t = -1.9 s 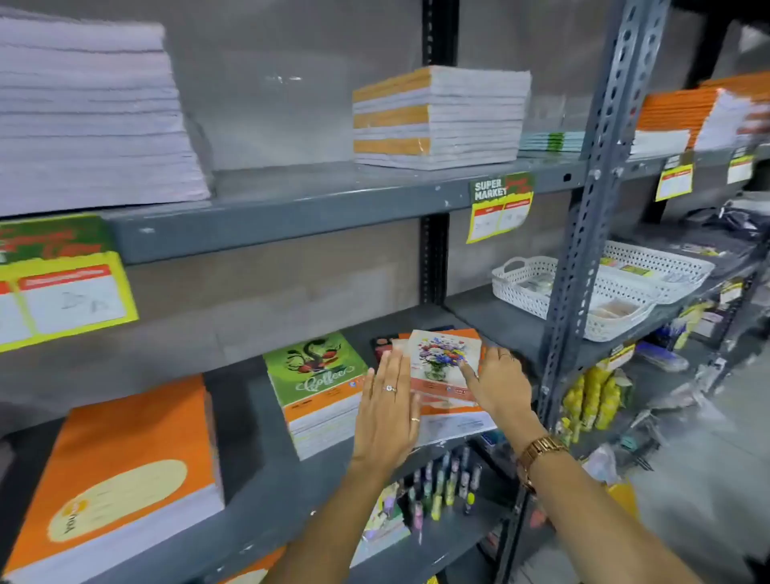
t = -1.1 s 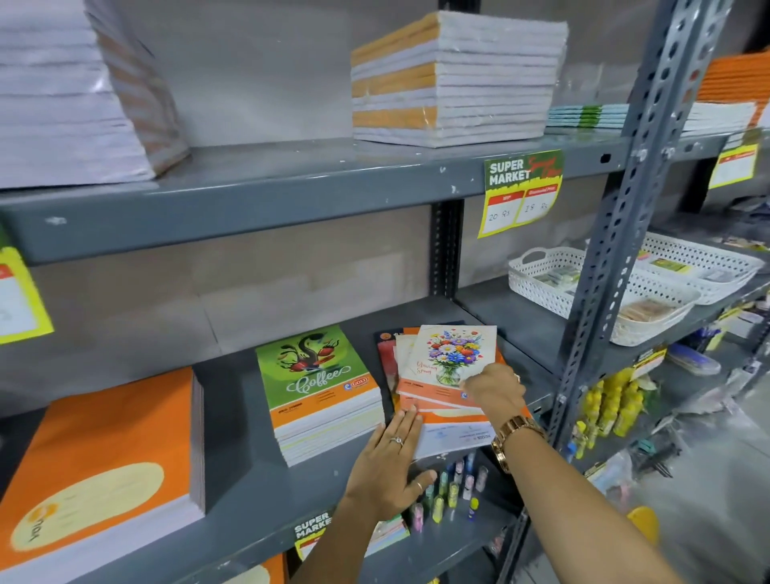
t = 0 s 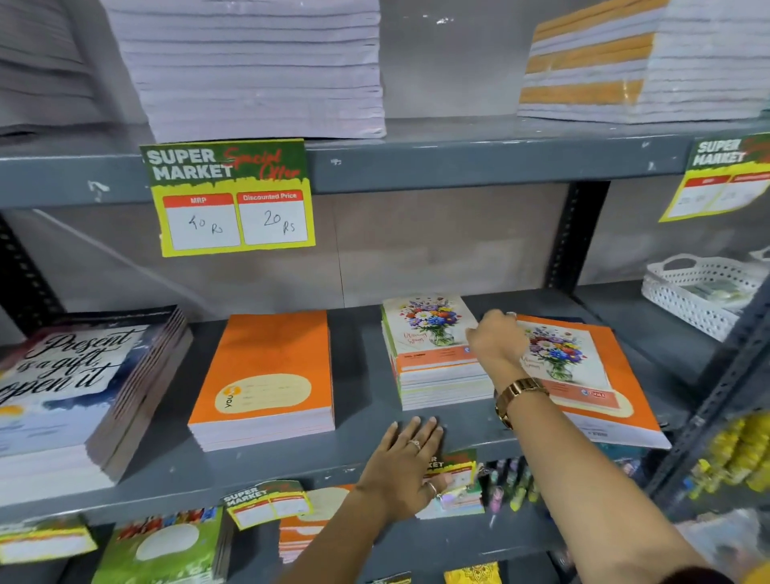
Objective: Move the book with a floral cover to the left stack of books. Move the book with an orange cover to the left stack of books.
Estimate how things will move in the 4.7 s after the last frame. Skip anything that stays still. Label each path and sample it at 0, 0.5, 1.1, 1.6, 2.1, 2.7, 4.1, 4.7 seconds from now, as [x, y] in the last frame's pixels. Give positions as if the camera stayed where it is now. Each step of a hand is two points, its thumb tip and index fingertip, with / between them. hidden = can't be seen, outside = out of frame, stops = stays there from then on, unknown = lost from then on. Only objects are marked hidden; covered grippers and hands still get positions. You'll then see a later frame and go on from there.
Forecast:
small floral-cover notebook: [563, 361] [561, 358] [557, 337] [477, 282] [434, 322] stops
orange-cover notebook: [598, 383] [598, 383] [598, 383] [598, 383] [598, 383] [602, 370] [597, 333] [397, 305]
left hand: [452, 478]/[445, 417] [511, 458]/[491, 409] [507, 449]/[500, 404] [473, 453]/[467, 408] [476, 460]/[460, 409] [508, 435]/[482, 399] [536, 372]/[515, 354] [347, 349]/[350, 332]
right hand: [478, 330]/[487, 328] [543, 375]/[606, 387] [574, 347]/[612, 341] [519, 284]/[529, 286] [485, 319]/[488, 317] [526, 336]/[547, 333] [650, 352]/[642, 352] [456, 312]/[461, 315]

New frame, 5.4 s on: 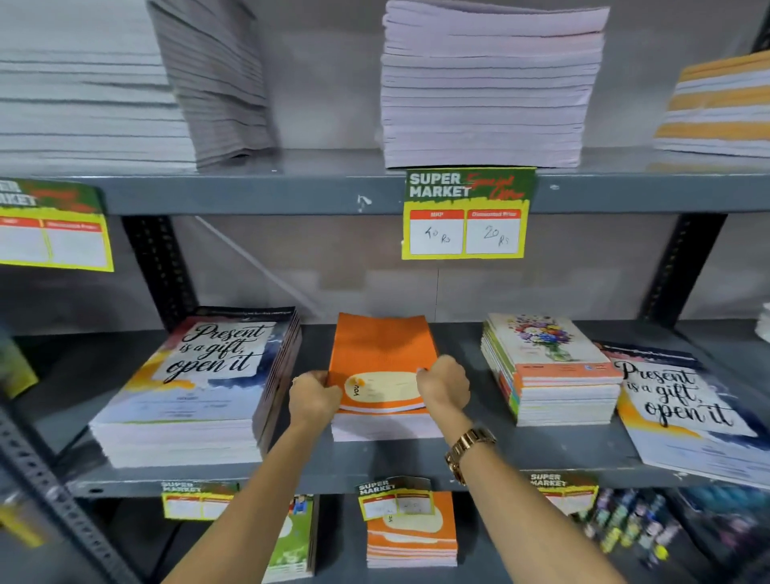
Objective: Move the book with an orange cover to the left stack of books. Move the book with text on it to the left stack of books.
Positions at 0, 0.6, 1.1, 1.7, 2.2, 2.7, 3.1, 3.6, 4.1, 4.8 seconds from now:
"Present is a gift" text-cover notebook: [680, 403] [680, 403] [702, 410] [702, 409] [732, 365] [592, 317] [410, 316] [222, 334] [196, 355] [182, 360]
left hand: [336, 392]/[350, 387] [439, 370]/[430, 354] [602, 413]/[600, 406] [659, 440]/[658, 439] [670, 411]/[670, 391] [531, 352]/[535, 338] [342, 357]/[346, 341] [136, 381]/[142, 361] [100, 399]/[110, 404] [141, 410]/[151, 382]
right hand: [423, 370]/[429, 375] [532, 350]/[531, 345] [703, 408]/[709, 393] [744, 442]/outside outside [659, 343]/[666, 341] [476, 335]/[485, 338] [282, 370]/[284, 358] [245, 397]/[247, 389] [194, 411]/[215, 415]

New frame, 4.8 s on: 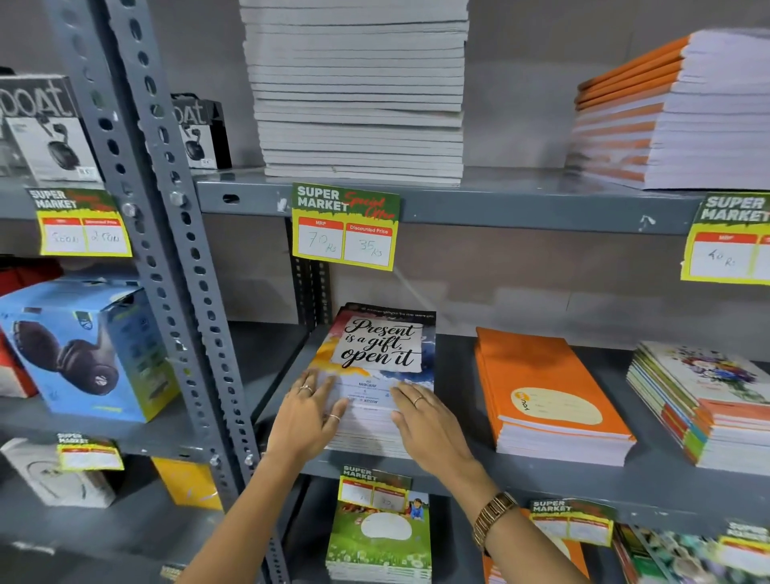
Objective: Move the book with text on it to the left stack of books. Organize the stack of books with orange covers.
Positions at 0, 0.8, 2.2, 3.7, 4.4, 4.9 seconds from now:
"Present is a gift" text-cover notebook: [375, 355] [377, 360] [375, 360] [373, 358] [358, 356] [358, 356]
left hand: [353, 397]/[333, 373] [348, 405]/[333, 393] [345, 416]/[315, 380] [335, 410]/[295, 385] [486, 396]/[463, 382] [549, 422]/[519, 383]
right hand: [390, 404]/[392, 410] [407, 398]/[399, 405] [408, 422]/[434, 376] [421, 409]/[436, 387] [569, 411]/[553, 392] [610, 422]/[587, 436]

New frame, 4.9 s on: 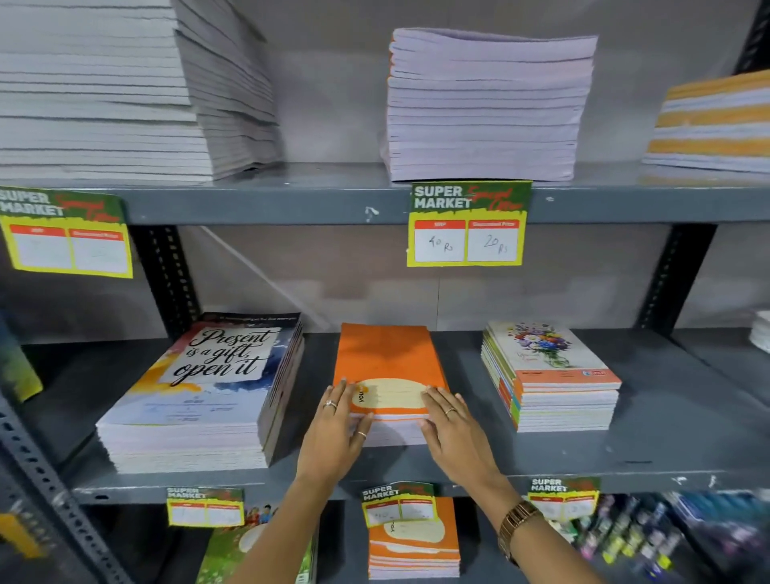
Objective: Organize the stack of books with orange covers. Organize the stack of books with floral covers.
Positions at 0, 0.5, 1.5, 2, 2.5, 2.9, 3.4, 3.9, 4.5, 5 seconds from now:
left hand: [374, 411]/[353, 376] [363, 415]/[356, 386] [352, 422]/[355, 385] [354, 419]/[354, 387] [359, 415]/[356, 384] [449, 397]/[423, 374] [531, 390]/[513, 354] [544, 391]/[526, 363] [534, 397]/[522, 364] [529, 394]/[523, 362]
right hand: [427, 403]/[424, 417] [426, 404]/[426, 404] [432, 444]/[431, 412] [439, 416]/[429, 385] [441, 415]/[432, 382] [519, 383]/[505, 386] [608, 387]/[602, 373] [605, 390]/[605, 364] [613, 391]/[604, 368] [612, 394]/[599, 368]

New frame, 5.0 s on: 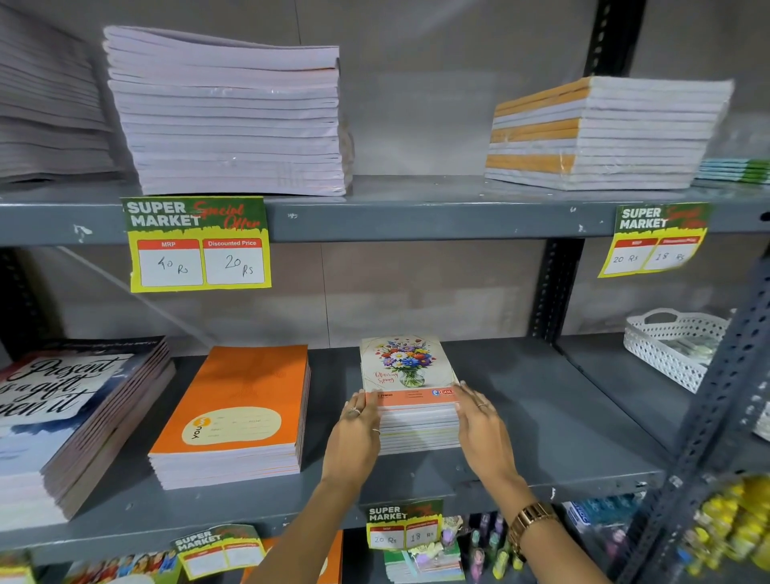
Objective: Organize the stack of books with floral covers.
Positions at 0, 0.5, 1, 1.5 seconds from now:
left hand: [375, 415]/[375, 382] [371, 423]/[376, 389] [376, 420]/[373, 390] [410, 427]/[386, 393]
right hand: [461, 410]/[454, 383] [461, 413]/[456, 386] [458, 411]/[454, 387] [439, 411]/[453, 389]

